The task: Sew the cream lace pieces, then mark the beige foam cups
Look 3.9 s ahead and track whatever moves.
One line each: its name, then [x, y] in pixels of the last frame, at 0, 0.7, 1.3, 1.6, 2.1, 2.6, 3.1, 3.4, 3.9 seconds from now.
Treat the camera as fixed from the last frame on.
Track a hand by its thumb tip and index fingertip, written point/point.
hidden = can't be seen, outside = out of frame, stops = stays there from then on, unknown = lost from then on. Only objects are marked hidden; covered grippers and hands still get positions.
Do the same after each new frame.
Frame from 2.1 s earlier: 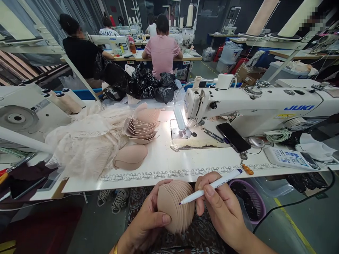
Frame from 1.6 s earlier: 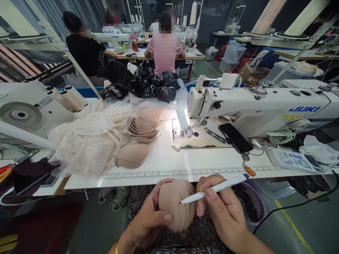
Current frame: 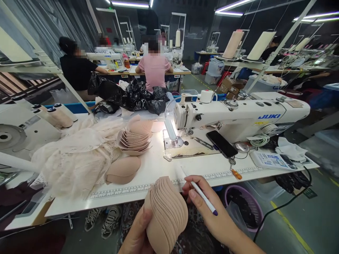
white marking pen with purple end: [200, 191] [202, 186] [202, 187] [203, 189] [197, 194] [198, 194] [192, 198] [191, 198] [192, 201]
stack of beige foam cups: [166, 215] [161, 218] [162, 216] [161, 217] [160, 218] stops
left hand: [149, 207]/[160, 190] [146, 234]/[153, 193] [150, 234]/[157, 191] [150, 236]/[159, 193] [151, 239]/[160, 191] [152, 240]/[159, 193] [152, 239]/[160, 191] [151, 239]/[162, 193] [153, 240]/[165, 193]
right hand: [192, 189]/[186, 183] [199, 179]/[196, 191] [198, 181]/[196, 195] [199, 182]/[195, 195] [192, 188]/[190, 203] [193, 189]/[190, 203] [187, 193]/[184, 207] [186, 194]/[183, 207] [186, 197]/[183, 213]

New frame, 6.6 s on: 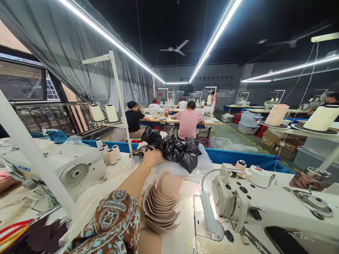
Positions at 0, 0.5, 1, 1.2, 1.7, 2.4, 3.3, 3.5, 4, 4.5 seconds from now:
stack of beige foam cups: [149, 242] [149, 242] outside outside outside outside outside hidden hidden hidden
left hand: [161, 157]/[158, 153] [157, 166]/[156, 157] outside outside [142, 241]/[145, 245] outside outside outside outside outside

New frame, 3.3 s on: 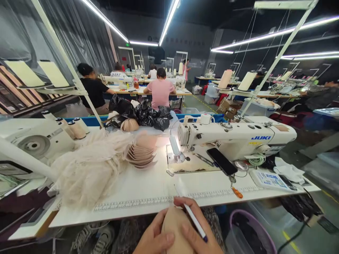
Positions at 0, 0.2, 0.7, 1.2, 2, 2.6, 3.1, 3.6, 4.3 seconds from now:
white marking pen with purple end: [193, 218] [193, 215] [196, 208] [197, 205] [199, 228] [199, 206] [202, 208] [200, 221] [192, 226]
stack of beige foam cups: [177, 231] [180, 247] [181, 250] [181, 245] [179, 241] [183, 248] [179, 241] [175, 234] [174, 230]
left hand: [171, 232]/[179, 210] [169, 218]/[181, 211] [172, 226]/[181, 209] [168, 221]/[175, 207] [167, 219]/[176, 207] [169, 211]/[184, 207] [166, 212]/[181, 210] [158, 205]/[175, 199] [162, 203]/[171, 199]
right hand: [184, 222]/[178, 203] [188, 214]/[180, 205] [191, 206]/[184, 200] [191, 201]/[186, 196] [185, 222]/[184, 217] [198, 203]/[190, 196] [191, 212]/[188, 196] [187, 231]/[186, 208] [183, 220]/[180, 209]

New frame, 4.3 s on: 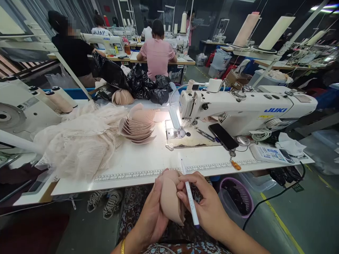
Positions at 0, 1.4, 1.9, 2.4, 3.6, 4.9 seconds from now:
white marking pen with purple end: [190, 195] [192, 195] [191, 187] [191, 186] [208, 173] [201, 180]
stack of beige foam cups: [172, 198] [171, 195] [177, 207] [177, 207] [165, 197] [167, 198]
left hand: [159, 176]/[169, 171] [153, 178]/[163, 170] [164, 178]/[184, 181] [161, 179]/[180, 181] [151, 189]/[155, 172] [153, 188]/[164, 177]
right hand: [181, 190]/[178, 181] [181, 189]/[183, 185] [182, 190]/[179, 172] [185, 186]/[175, 176] [204, 167]/[198, 177] [197, 176]/[190, 184]

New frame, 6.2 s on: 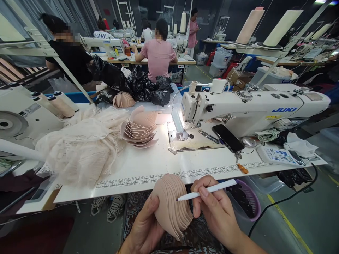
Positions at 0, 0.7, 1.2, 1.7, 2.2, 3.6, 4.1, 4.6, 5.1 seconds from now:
white marking pen with purple end: [207, 190] [206, 186] [208, 189] [203, 194] [205, 194] [203, 195] [211, 174] [215, 176] [209, 180]
stack of beige foam cups: [172, 206] [173, 203] [172, 203] [171, 204] [171, 204] [170, 192] [163, 199] [166, 198] [166, 198]
left hand: [157, 193]/[170, 186] [158, 191]/[172, 182] [158, 191]/[170, 182] [159, 192]/[174, 182] [160, 193]/[172, 185] [150, 184]/[160, 174] [153, 204]/[152, 176] [156, 201]/[158, 174] [156, 201]/[163, 177]
right hand: [202, 186]/[195, 193] [201, 182]/[196, 192] [203, 186]/[196, 193] [197, 192]/[190, 199] [199, 192]/[192, 198] [185, 196]/[188, 173] [205, 170]/[198, 180] [208, 172]/[201, 182] [203, 175]/[197, 187]

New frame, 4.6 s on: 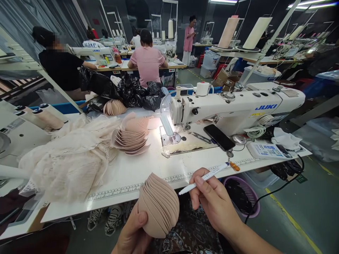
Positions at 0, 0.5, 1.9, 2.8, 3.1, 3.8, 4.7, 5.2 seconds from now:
white marking pen with purple end: [203, 179] [198, 183] [195, 189] [196, 197] [210, 232] [199, 193] [192, 197] [194, 194]
left hand: [147, 210]/[152, 181] [147, 210]/[156, 183] [149, 209]/[160, 182] [151, 208]/[161, 181] [152, 211]/[157, 180] [152, 210]/[157, 180] [152, 210]/[158, 179] [149, 209]/[155, 179]
right hand: [197, 175]/[191, 185] [192, 179]/[187, 191] [187, 189]/[181, 198] [186, 199]/[178, 206] [188, 230]/[175, 226] [192, 194]/[185, 202] [183, 200]/[177, 208] [188, 194]/[181, 202]

